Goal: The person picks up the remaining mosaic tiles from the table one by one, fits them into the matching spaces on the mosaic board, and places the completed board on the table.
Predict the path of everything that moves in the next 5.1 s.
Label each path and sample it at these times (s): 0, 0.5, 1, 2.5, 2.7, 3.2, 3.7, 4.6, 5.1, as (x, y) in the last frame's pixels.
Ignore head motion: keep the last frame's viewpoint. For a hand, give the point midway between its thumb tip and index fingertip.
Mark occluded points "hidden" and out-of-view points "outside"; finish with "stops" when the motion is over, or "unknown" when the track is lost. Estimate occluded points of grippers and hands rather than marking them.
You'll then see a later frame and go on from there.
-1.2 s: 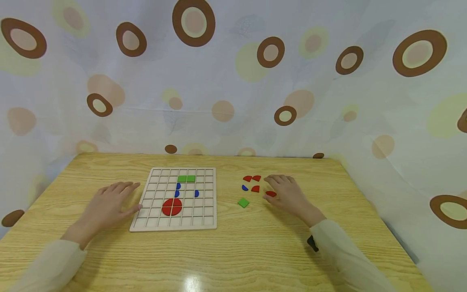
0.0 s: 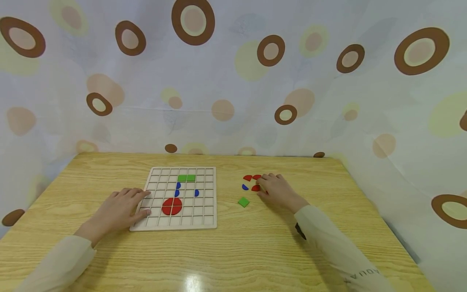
red quarter-circle tile: (256, 188) (256, 188) (255, 188) (243, 184) (237, 185) (223, 190) (209, 194) (190, 200) (189, 201)
right hand: (261, 187) (261, 187) (262, 188) (249, 184) (244, 185) (230, 190) (218, 194) (199, 199) (199, 200)

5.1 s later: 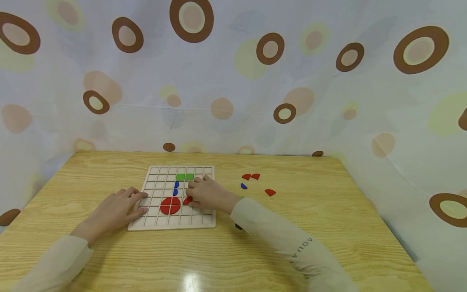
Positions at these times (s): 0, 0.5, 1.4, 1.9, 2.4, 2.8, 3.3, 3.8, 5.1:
right hand: (197, 199) (197, 199) (196, 199) (197, 199) (198, 196) (206, 191) (223, 189) (243, 186) (273, 191)

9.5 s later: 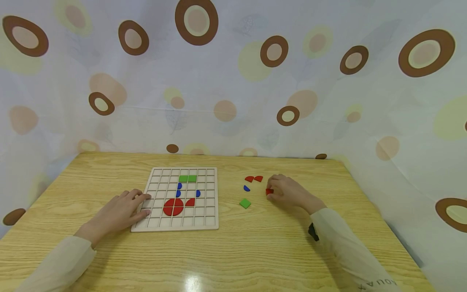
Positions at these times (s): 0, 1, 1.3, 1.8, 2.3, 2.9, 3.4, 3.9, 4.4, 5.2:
red quarter-circle tile: (269, 191) (243, 197) (232, 200) (216, 205) (202, 207) (199, 208) stops
right hand: (272, 193) (246, 198) (236, 201) (219, 205) (207, 208) (203, 208) (203, 208) (204, 207) (204, 207) (215, 197)

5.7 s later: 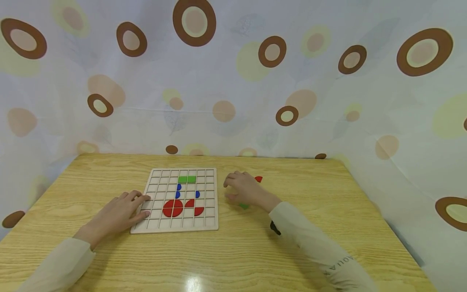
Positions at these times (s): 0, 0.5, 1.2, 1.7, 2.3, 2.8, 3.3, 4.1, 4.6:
red quarter-circle tile: (249, 179) (249, 179) (249, 179) (249, 179) (249, 179) (249, 179) (248, 178) (241, 181) (230, 188)
right hand: (231, 190) (246, 181) (253, 179) (254, 179) (254, 179) (254, 179) (253, 178) (247, 181) (236, 188)

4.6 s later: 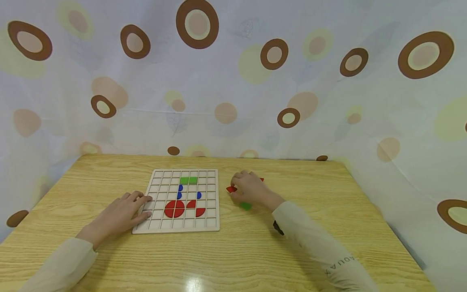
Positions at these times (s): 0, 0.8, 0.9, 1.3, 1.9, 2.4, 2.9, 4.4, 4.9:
red quarter-circle tile: (231, 189) (212, 199) (209, 200) (205, 201) (202, 202) stops
right hand: (237, 189) (219, 199) (217, 199) (211, 201) (209, 202) (210, 201) (209, 203) (218, 196) (233, 191)

